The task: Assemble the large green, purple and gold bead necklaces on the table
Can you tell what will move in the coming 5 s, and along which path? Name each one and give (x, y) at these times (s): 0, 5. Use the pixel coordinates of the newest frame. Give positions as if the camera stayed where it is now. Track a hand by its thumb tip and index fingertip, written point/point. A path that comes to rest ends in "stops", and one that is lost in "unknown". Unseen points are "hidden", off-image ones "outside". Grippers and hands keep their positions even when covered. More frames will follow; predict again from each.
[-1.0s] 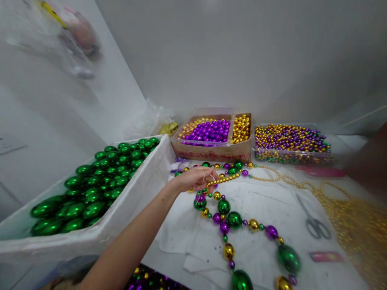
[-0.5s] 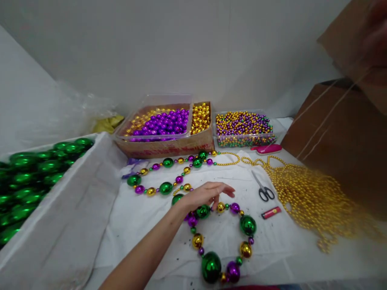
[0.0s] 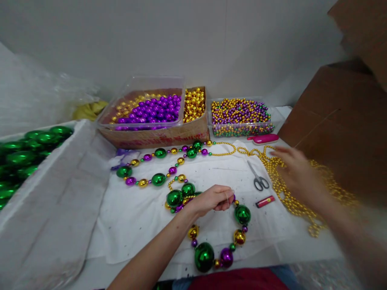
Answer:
large green, purple and gold bead necklace: (209, 226) (198, 206)
left hand: (237, 192)/(232, 204) (226, 204)/(226, 217)
right hand: (266, 175)/(256, 161) (234, 69)/(235, 87)

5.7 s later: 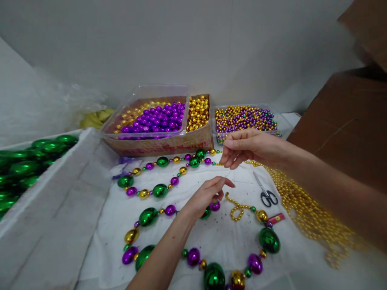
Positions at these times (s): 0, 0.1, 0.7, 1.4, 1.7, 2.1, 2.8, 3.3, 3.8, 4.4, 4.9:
large green, purple and gold bead necklace: (198, 242) (201, 239) (203, 234) (201, 240) (201, 238) (201, 239) (201, 242) (199, 250) (190, 248) (194, 245) (199, 247)
black-handled scissors: (266, 193) (266, 193) (266, 193) (274, 193) (277, 217) (241, 206) (259, 192) (262, 196) stops
left hand: (226, 178)/(233, 187) (229, 179)/(237, 190) (228, 189)/(222, 196) (218, 189)/(214, 196) (218, 189)/(213, 195) (218, 192)/(213, 199) (218, 192)/(219, 202) (217, 193)/(218, 203) (228, 212)/(229, 227) (238, 221)/(238, 234) (233, 218)/(233, 224)
right hand: (223, 144)/(224, 154) (229, 141)/(230, 151) (328, 116)/(334, 118) (280, 199)/(277, 193) (285, 220)/(273, 219) (246, 201)/(237, 210) (266, 198)/(261, 194) (217, 214)/(217, 216) (236, 220)/(238, 226) (237, 216)/(238, 224) (252, 211)/(253, 214)

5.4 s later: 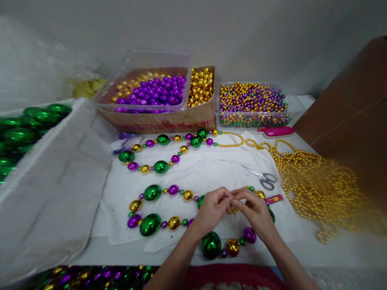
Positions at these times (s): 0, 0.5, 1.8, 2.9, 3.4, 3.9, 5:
large green, purple and gold bead necklace: (192, 217) (193, 216) (195, 216) (196, 217) (195, 217) (195, 217) (202, 219)
left hand: (233, 199)/(234, 203) (236, 203)/(235, 206) (232, 192)/(227, 200) (241, 213)/(244, 204) (236, 205)/(239, 200) (243, 210)/(245, 206) (236, 206)/(232, 213)
right hand: (233, 200)/(234, 207) (240, 198)/(238, 196) (244, 207)/(238, 211) (244, 209)/(242, 208) (245, 213)/(246, 213) (243, 209)/(243, 211) (244, 198)/(236, 198)

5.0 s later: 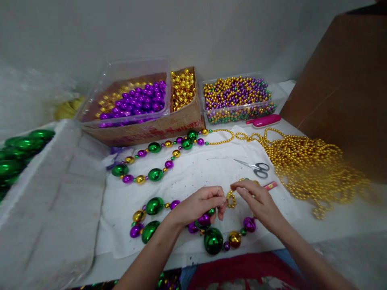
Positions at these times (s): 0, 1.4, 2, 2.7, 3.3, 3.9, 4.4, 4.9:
large green, purple and gold bead necklace: (197, 219) (192, 216) (190, 218) (195, 219) (197, 218) (200, 220) (205, 218) (193, 219)
left hand: (227, 200)/(224, 208) (194, 204)/(198, 211) (205, 197)/(205, 210) (219, 212)/(220, 222) (239, 191)/(234, 190) (237, 214)/(235, 218) (239, 217)/(245, 225) (230, 202)/(235, 213)
right hand: (235, 191)/(229, 193) (249, 189)/(251, 192) (250, 188)/(258, 197) (226, 219)/(227, 226) (249, 191)/(246, 192) (252, 204)/(243, 203) (258, 201)/(260, 208) (253, 159)/(263, 172)

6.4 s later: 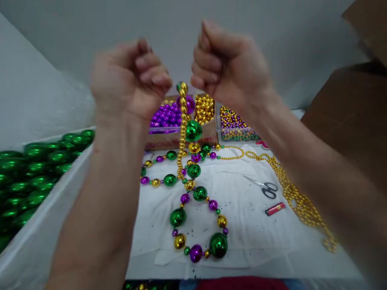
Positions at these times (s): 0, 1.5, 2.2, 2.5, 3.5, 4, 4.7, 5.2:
large green, purple and gold bead necklace: (195, 187) (202, 206) (207, 207) (206, 209) (208, 209) (208, 210) (207, 211) (211, 212)
left hand: (134, 46)/(143, 49) (219, 187)/(219, 196) (224, 187)/(224, 195) (215, 200)/(214, 205) (216, 207)/(215, 216) (217, 209)/(217, 215) (230, 205)/(232, 213) (238, 203)/(237, 212)
right hand: (208, 24)/(210, 45) (249, 187)/(257, 197) (254, 189)/(261, 200) (247, 198)/(252, 210) (245, 202)/(252, 212) (249, 202)/(256, 212) (249, 198)/(254, 211) (255, 198)/(260, 211)

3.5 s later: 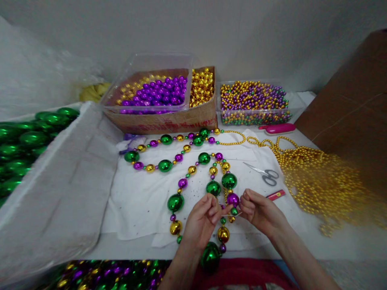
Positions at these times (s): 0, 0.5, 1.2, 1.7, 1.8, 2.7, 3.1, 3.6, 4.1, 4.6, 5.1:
large green, purple and gold bead necklace: (204, 200) (204, 200) (204, 201) (208, 202) (208, 202) (214, 197) (218, 198) (215, 199) (213, 201) (210, 204) (210, 216)
left hand: (214, 198)/(213, 207) (215, 198)/(214, 205) (228, 195)/(231, 203) (237, 193)/(236, 201) (239, 197)/(237, 206) (252, 202)/(253, 203) (265, 202)/(271, 207) (253, 191)/(254, 196) (244, 189)/(245, 198) (226, 189)/(226, 195) (247, 222)/(243, 233)
right hand: (245, 192)/(252, 202) (249, 192)/(256, 202) (250, 189)/(254, 202) (256, 188)/(261, 202) (257, 189)/(261, 202) (265, 188)/(270, 201) (281, 192)/(285, 207) (271, 194)/(276, 208) (263, 197)/(266, 209) (257, 205)/(261, 217) (260, 221)/(264, 234)

